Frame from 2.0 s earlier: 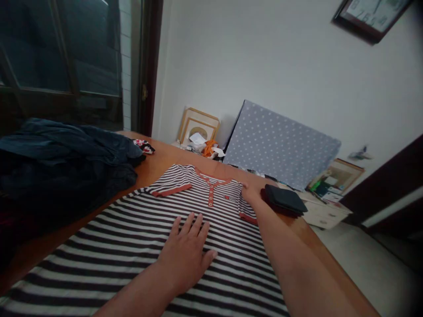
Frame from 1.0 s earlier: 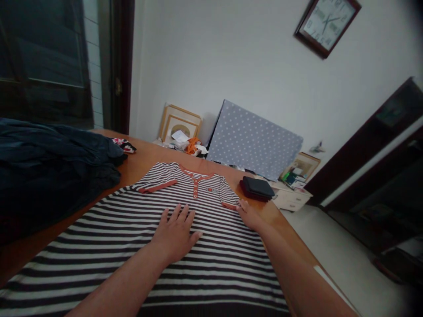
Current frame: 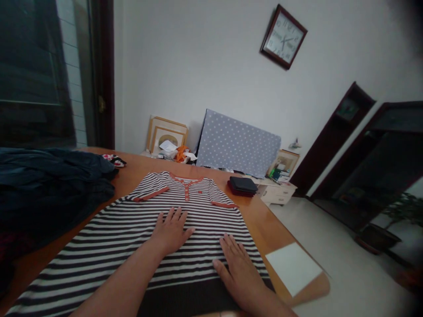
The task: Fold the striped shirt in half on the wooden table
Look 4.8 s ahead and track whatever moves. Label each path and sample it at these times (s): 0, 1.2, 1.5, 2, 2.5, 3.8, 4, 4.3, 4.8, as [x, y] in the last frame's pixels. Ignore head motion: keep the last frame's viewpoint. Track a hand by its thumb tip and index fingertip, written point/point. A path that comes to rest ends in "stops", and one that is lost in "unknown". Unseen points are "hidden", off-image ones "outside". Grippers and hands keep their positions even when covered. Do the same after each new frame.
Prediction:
black and white striped shirt: [182, 229] [186, 237] [184, 249] [181, 237] stops
left hand: [193, 229]/[188, 214] [153, 223]/[154, 229] [68, 285]/[84, 275] [75, 308]/[85, 272] [79, 310]/[86, 269] outside/[85, 281] outside/[86, 289] outside/[85, 293] outside/[86, 287]
right hand: [215, 262]/[220, 240] [229, 279]/[216, 264] [228, 280]/[217, 264] [219, 273]/[223, 247] [226, 268]/[226, 247] [235, 272]/[236, 250] stops

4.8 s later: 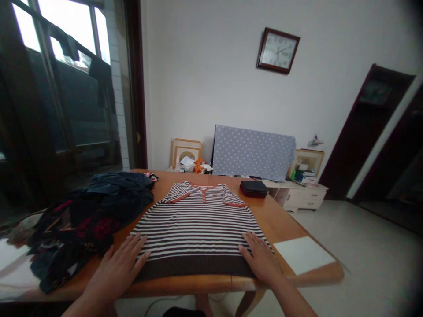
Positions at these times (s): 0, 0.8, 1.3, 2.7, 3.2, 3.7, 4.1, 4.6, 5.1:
black and white striped shirt: [201, 223] [201, 223] [201, 223] [204, 227] [203, 223] [203, 238] [200, 240] stops
left hand: [135, 262]/[148, 250] [138, 261]/[148, 247] [135, 263]/[147, 255] [182, 188]/[177, 183] [182, 187]/[182, 187] [168, 208]/[172, 205] [151, 250]/[160, 241] [158, 266]/[167, 253] [154, 269]/[161, 265]

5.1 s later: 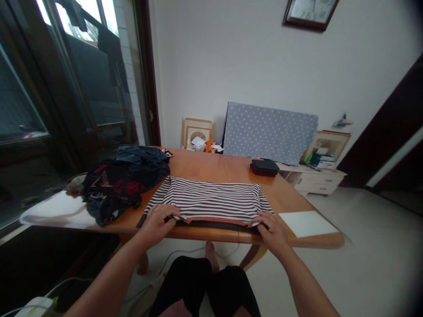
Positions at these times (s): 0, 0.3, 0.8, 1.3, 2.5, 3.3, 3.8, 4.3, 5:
left hand: [175, 217]/[180, 216] [178, 220]/[181, 219] [186, 189]/[188, 187] [195, 205]/[188, 189] [211, 203]/[216, 200] [215, 223]/[213, 211] [211, 201]/[211, 204] [212, 192]/[209, 195] [211, 194]/[209, 197]
right hand: [261, 224]/[255, 221] [261, 226]/[255, 223] [267, 202]/[264, 207] [261, 205]/[263, 209] [219, 201]/[216, 201] [222, 207]/[221, 210] [218, 214]/[217, 219] [212, 216]/[210, 208] [193, 218]/[191, 215]

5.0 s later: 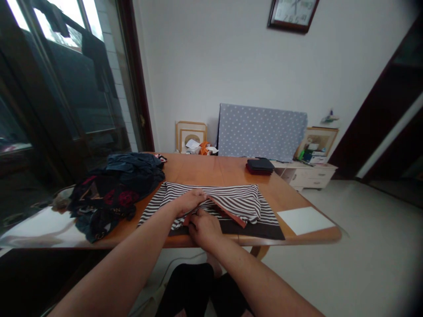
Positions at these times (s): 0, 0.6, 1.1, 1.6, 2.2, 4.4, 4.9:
left hand: [208, 199]/[206, 202] [182, 233]/[191, 217] [182, 189]/[183, 190] [182, 211]/[182, 216] [180, 214]/[179, 218] [174, 184]/[173, 185] [172, 183]/[165, 178]
right hand: [191, 226]/[189, 223] [209, 215]/[201, 209] [204, 226]/[197, 219] [209, 227]/[204, 222] [251, 219]/[253, 222] unknown

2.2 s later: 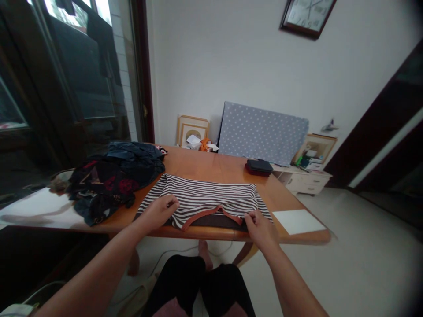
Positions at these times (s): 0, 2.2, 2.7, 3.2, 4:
black and white striped shirt: [208, 202] [213, 207] [214, 206] [215, 208] [212, 203]
left hand: [179, 205]/[178, 209] [174, 177]/[173, 178] [172, 176]/[165, 170] [168, 178]/[163, 173] [160, 199]/[156, 201]

